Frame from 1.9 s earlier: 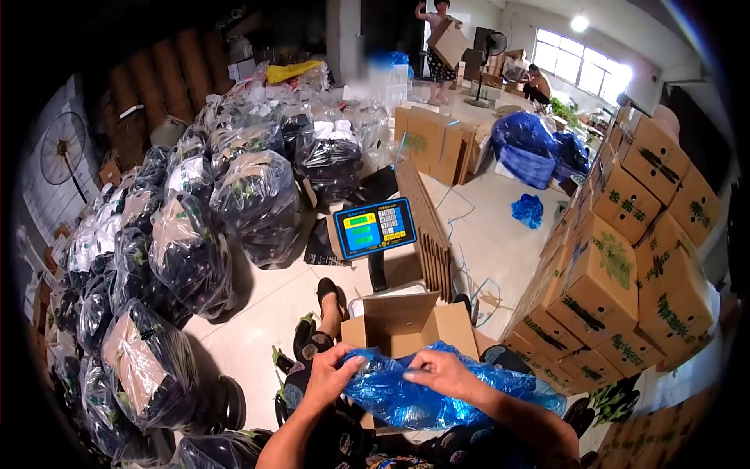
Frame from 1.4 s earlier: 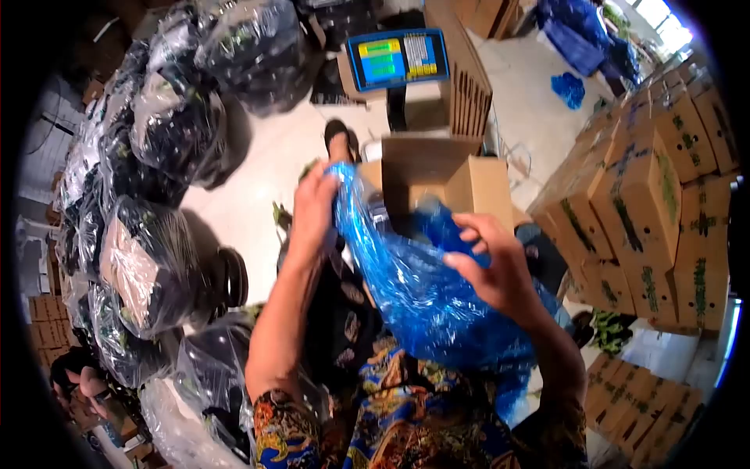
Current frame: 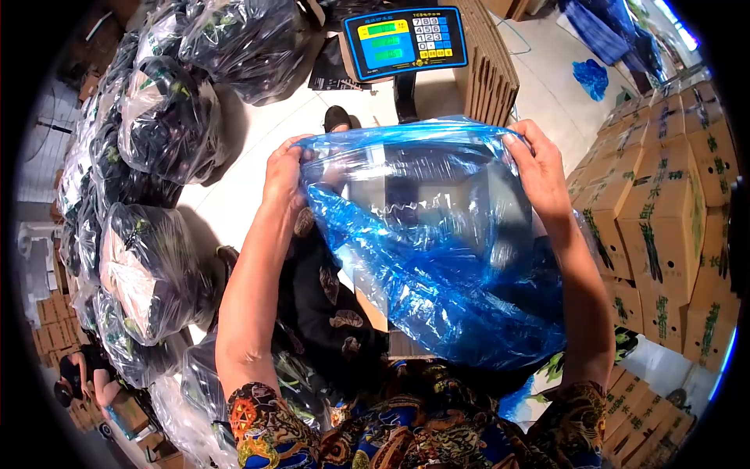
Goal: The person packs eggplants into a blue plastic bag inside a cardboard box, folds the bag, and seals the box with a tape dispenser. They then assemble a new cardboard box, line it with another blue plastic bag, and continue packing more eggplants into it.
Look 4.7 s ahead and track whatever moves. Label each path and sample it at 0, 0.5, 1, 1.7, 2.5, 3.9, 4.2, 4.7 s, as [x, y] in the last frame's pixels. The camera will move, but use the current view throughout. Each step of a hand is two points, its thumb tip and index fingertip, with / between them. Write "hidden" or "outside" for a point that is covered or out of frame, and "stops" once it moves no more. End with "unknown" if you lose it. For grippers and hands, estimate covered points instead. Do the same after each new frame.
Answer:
blue plastic liner bag: [434, 246] [437, 231] [444, 223] [452, 229] [462, 226] [428, 226] [431, 227] [419, 221]
open cardboard box: [428, 229] [438, 246] [446, 255] [446, 255] [454, 230] [425, 225] [416, 218] [415, 218]
left hand: [303, 148]/[314, 139] [332, 159]/[332, 159] [300, 181]/[294, 167] [388, 282]/[388, 270] [382, 320]/[389, 302] [409, 227]/[409, 226] [399, 226]/[400, 220] [404, 233]/[403, 226]
right hand: [507, 137]/[505, 142] [480, 137]/[482, 146] [572, 180]/[568, 179] [511, 239]/[509, 226] [525, 327]/[524, 316] [509, 291]/[512, 291] [529, 313]/[526, 317] [500, 328]/[503, 328]

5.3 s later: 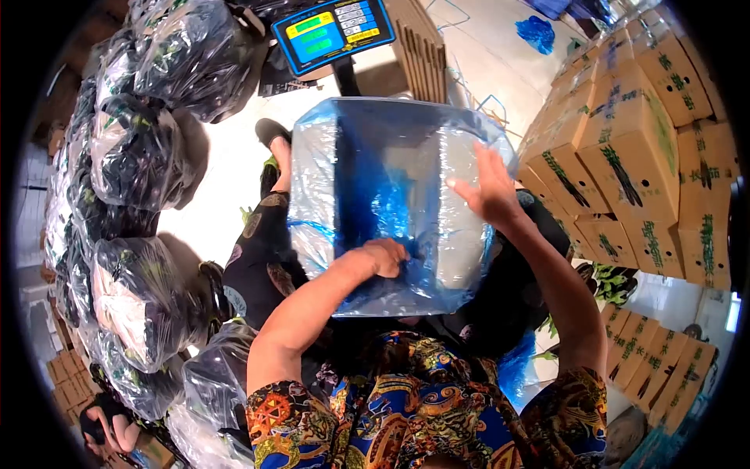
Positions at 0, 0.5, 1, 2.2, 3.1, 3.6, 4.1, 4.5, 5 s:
blue plastic liner bag: [393, 205] [393, 206] [392, 208] [436, 160] [398, 170] [396, 172] [413, 167] [427, 161] [432, 160]
open cardboard box: [390, 209] [389, 206] [388, 209] [401, 168] stops
curved eggplant with a yellow blemish: hidden hidden hidden [254, 303] [245, 289] [232, 290] [258, 293] [253, 301] [259, 295]
left hand: [394, 266]/[406, 256] [354, 202]/[353, 165] [338, 182]/[313, 148] [232, 314]/[236, 309] [235, 296]/[244, 281] [203, 292]/[235, 263] [259, 285]/[261, 292] [257, 292]/[247, 311] [284, 246]/[254, 252]
right hand: [454, 180]/[480, 144] [428, 152]/[444, 127] [438, 152]/[450, 132] [410, 212]/[399, 201] [392, 228]/[387, 214] [394, 239]/[388, 220] [414, 237]/[406, 227] [424, 233]/[419, 230] [431, 239]/[429, 232]

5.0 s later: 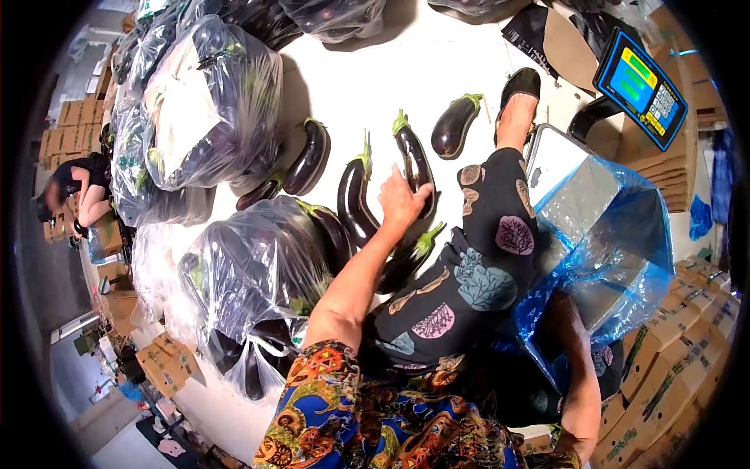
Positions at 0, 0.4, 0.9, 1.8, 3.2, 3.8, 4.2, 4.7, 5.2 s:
long slender eggplant: [412, 158] [392, 156] [396, 171] stops
long dark eggplant: hidden hidden hidden [273, 332] [630, 293] [555, 224] hidden hidden hidden
plump glossy eggplant: hidden hidden hidden hidden hidden hidden [218, 359] [235, 339] [273, 397]
left hand: [427, 189]/[389, 164] [413, 178]/[381, 165] [252, 240]/[261, 228] [259, 322]/[220, 313] [545, 260]/[549, 238] [373, 324]/[381, 301] [249, 379]/[259, 380] [234, 322]/[200, 300] [233, 398]/[292, 359]
right hand: [546, 312]/[548, 303] [541, 336]/[543, 325] [569, 291]/[569, 282] [332, 331]/[310, 299] [631, 329]/[612, 331] [534, 252]/[530, 253] [533, 266]/[537, 267] [556, 266]/[557, 254] [567, 325]/[573, 302]

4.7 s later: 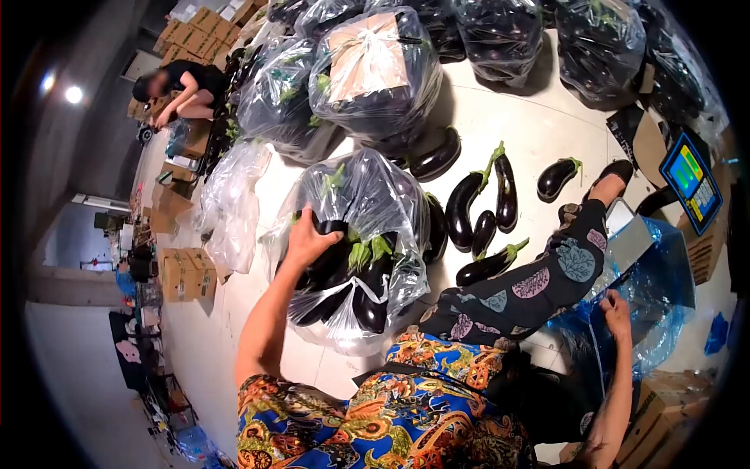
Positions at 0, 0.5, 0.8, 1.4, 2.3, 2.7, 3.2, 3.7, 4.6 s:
plump glossy eggplant: [326, 252] [422, 260] [622, 360] [645, 299] [622, 304] [629, 300] stops
large eggplant with a pale scar: hidden hidden hidden hidden [329, 278] [315, 260] [447, 216] [636, 282] [661, 293]
left hand: [337, 237]/[311, 205] [394, 237]/[441, 244] [578, 372]/[611, 332] [559, 304]/[565, 293] [353, 279]/[341, 245] [311, 252]/[318, 225] [388, 143]/[443, 102] [631, 214]/[643, 216] [680, 280]/[673, 260]
right hand: [603, 303]/[605, 296] [621, 306]/[625, 292] [606, 384]/[661, 314] [636, 302]/[644, 310] [617, 304]/[629, 301] [627, 292]/[629, 283] [570, 318]/[574, 265] [649, 332]/[614, 310] [612, 364]/[630, 345]

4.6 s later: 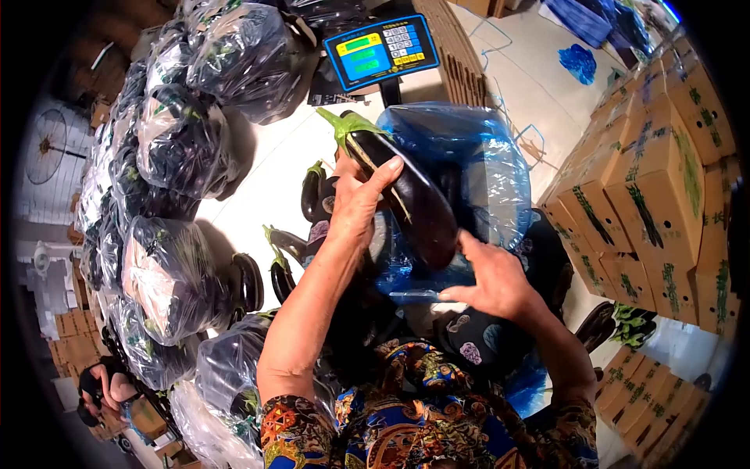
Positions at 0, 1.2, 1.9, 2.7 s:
large eggplant with a pale scar: [404, 191] [458, 223] [454, 211] [421, 226]
left hand: [398, 162]/[386, 152] [469, 216]/[450, 203] [463, 212]/[459, 199] [391, 241]/[387, 217]
right hand: [445, 290]/[454, 245] [461, 314]/[455, 299] [465, 227]/[481, 192] [408, 233]/[442, 201]

